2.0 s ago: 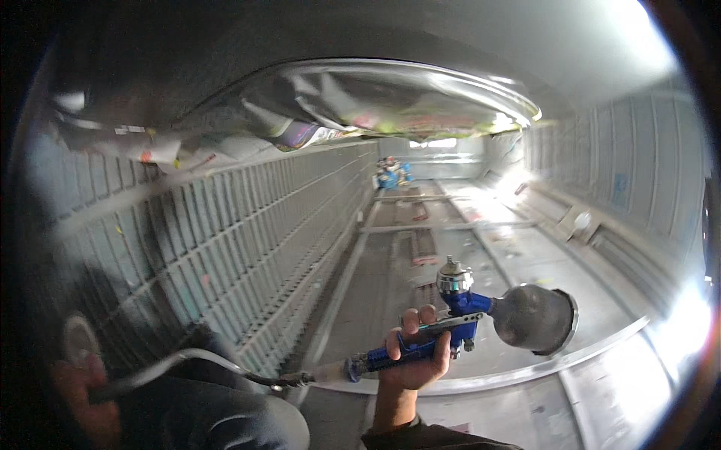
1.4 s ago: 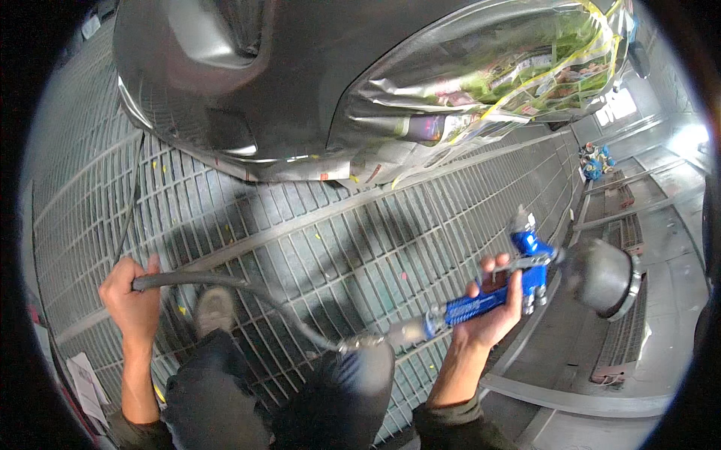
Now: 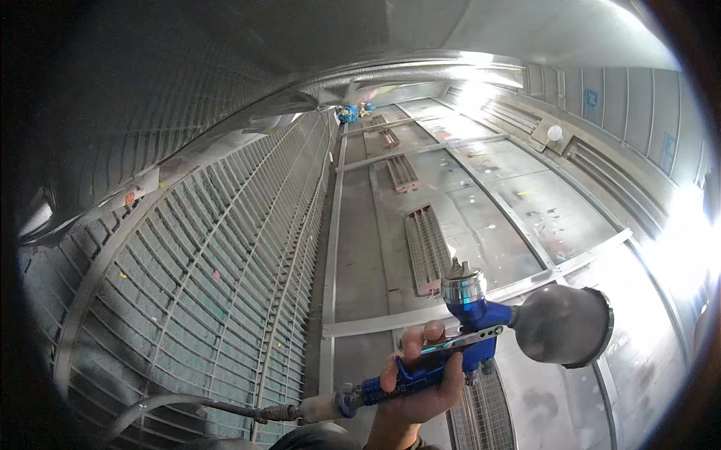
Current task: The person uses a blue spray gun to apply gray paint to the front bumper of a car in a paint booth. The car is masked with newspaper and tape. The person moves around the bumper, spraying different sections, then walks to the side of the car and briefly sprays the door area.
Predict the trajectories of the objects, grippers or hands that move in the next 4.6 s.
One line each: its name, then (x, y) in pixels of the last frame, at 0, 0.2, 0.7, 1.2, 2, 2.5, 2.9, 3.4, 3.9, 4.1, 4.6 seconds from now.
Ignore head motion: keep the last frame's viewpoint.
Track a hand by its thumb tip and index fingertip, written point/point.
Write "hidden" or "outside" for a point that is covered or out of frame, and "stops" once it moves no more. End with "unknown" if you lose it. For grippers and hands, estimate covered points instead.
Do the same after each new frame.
blue spray gun with gray cup: (479, 332) (464, 345) (454, 296) (484, 279) (425, 310) (490, 357) (512, 360) (499, 301) (483, 258) (484, 242) (399, 275)
gray air hose: (175, 398) (177, 404) outside hidden outside hidden hidden outside hidden hidden hidden
right hand: (467, 356)/(429, 330) (447, 369)/(409, 349) (446, 304)/(415, 295) (481, 287)/(478, 272) (409, 323)/(379, 309) (482, 387)/(437, 372) (498, 397)/(447, 379) (492, 322)/(461, 309) (481, 250)/(489, 237) (487, 234)/(495, 216) (392, 275)/(387, 281)

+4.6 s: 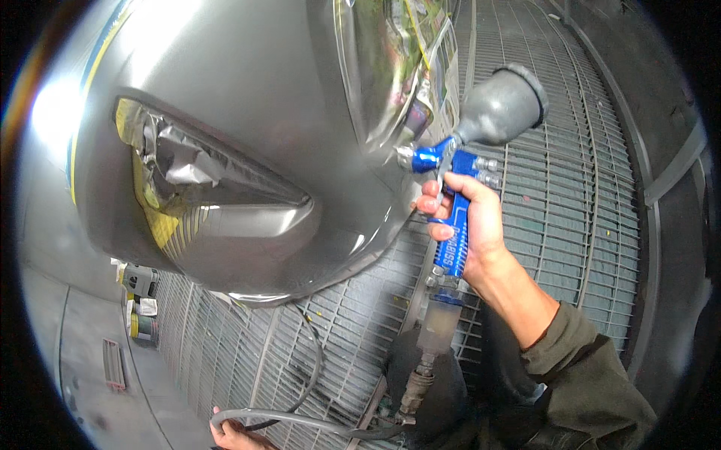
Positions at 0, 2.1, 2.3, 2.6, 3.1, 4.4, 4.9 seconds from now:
blue spray gun with gray cup: (460, 166) (556, 189) (505, 244) (523, 247) (507, 266) (561, 218) (549, 229)
gray air hose: (304, 421) (408, 329) (398, 328) (386, 322) (375, 339) (368, 369) (372, 370)
right hand: (449, 173)/(436, 183) (560, 211)/(540, 193) (510, 271)/(490, 243) (519, 275)/(503, 256) (488, 292)/(477, 263) (557, 240)/(530, 231) (540, 253)/(513, 247)

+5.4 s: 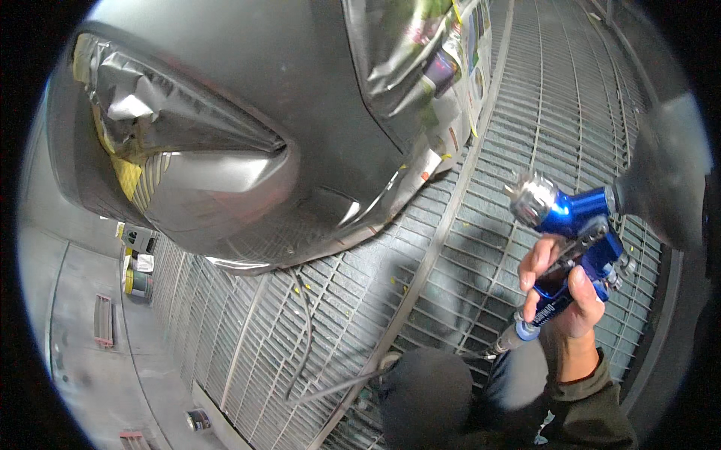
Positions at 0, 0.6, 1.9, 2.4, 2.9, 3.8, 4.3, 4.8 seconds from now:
blue spray gun with gray cup: (593, 236) (669, 250) (668, 260) (671, 177) (687, 183) (544, 303) (548, 264) (536, 261)
gray air hose: (338, 387) (369, 359) (392, 321) (434, 310) (403, 302) (386, 310) (389, 322) (407, 324)
left hand: (359, 441)/(355, 438) (354, 383)/(353, 376) (380, 352)/(378, 344) unknown
right hand: (581, 270)/(544, 263) (656, 288)/(616, 253) (663, 327)/(609, 249) (677, 238)/(632, 171) (692, 251)/(635, 184) (543, 358)/(512, 283) (540, 318)/(535, 254) (534, 307)/(519, 257)

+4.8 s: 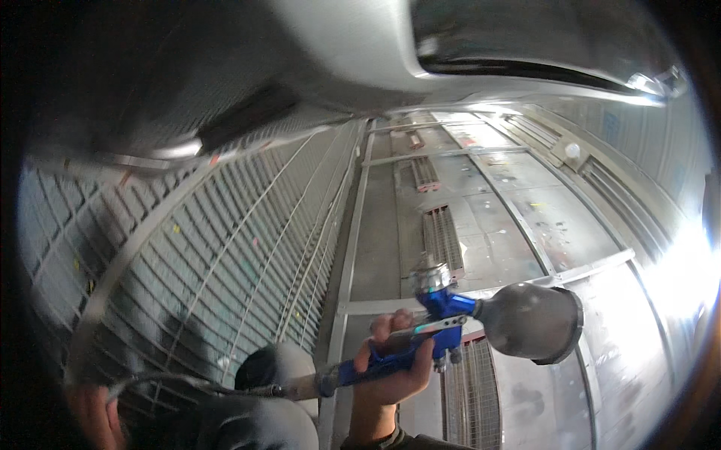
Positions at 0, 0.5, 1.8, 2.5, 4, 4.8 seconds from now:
blue spray gun with gray cup: (447, 322) (427, 322) (576, 337) outside hidden hidden
gray air hose: (180, 378) (255, 392) hidden hidden hidden hidden
left hand: (101, 398)/(92, 391) (139, 408)/(126, 394) unknown
right hand: (442, 345)/(407, 319) (424, 335)/(388, 316) (585, 338)/(582, 340) outside unknown

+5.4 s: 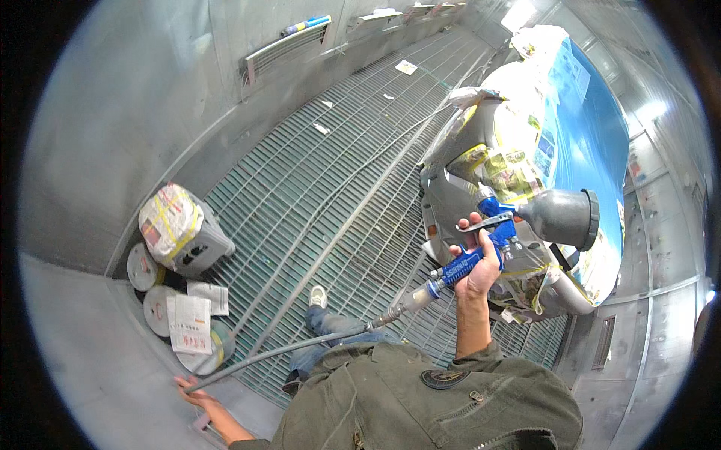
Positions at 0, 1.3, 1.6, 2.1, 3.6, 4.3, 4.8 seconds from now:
blue spray gun with gray cup: (500, 225) (504, 73) (523, 72) (491, 54) (470, 20) (475, 15) (478, 12)
gray air hose: (276, 351) (305, 91) (340, 43) (356, 41) (414, 14) (438, 9) (457, 5)
left hand: (172, 377)/(176, 375) (240, 131)/(238, 145) (283, 53)/(279, 65) (332, 51)/(323, 55) (397, 22)/(393, 22) (430, 14)/(425, 12) (453, 6)/(449, 4)
right hand: (486, 233)/(484, 216) (504, 81)/(483, 83) (525, 77)/(504, 83) (490, 59)/(473, 56) (466, 20)/(461, 21) (470, 15)/(469, 16) (474, 11)/(475, 11)

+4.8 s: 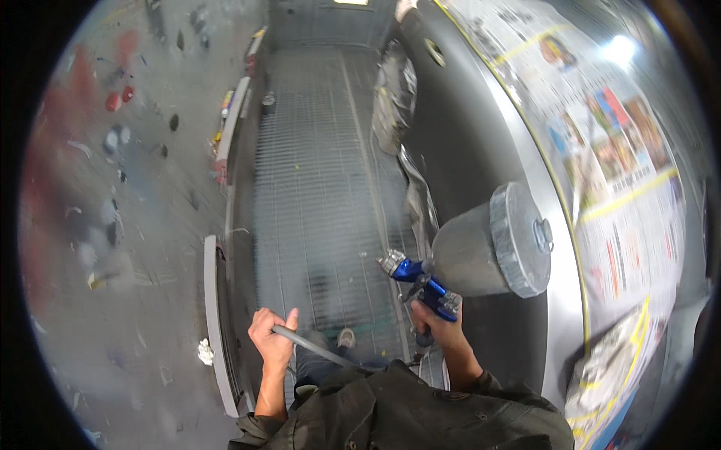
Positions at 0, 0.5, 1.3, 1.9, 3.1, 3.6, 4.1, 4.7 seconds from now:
blue spray gun with gray cup: (430, 288) (385, 109) (331, 19) (311, 4) outside outside outside outside
gray air hose: (321, 351) (298, 153) (311, 31) hidden outside outside outside (372, 3)
left hand: (295, 314)/(280, 329) (290, 139)/(277, 147) (306, 34)/(299, 35) (307, 14)/(306, 15) outside outside (349, 2)/(350, 2) (378, 5)/(374, 6)
right hand: (412, 304)/(419, 306) (376, 120)/(380, 125) (323, 22)/(324, 22) (311, 7)/(315, 3) outside outside outside outside

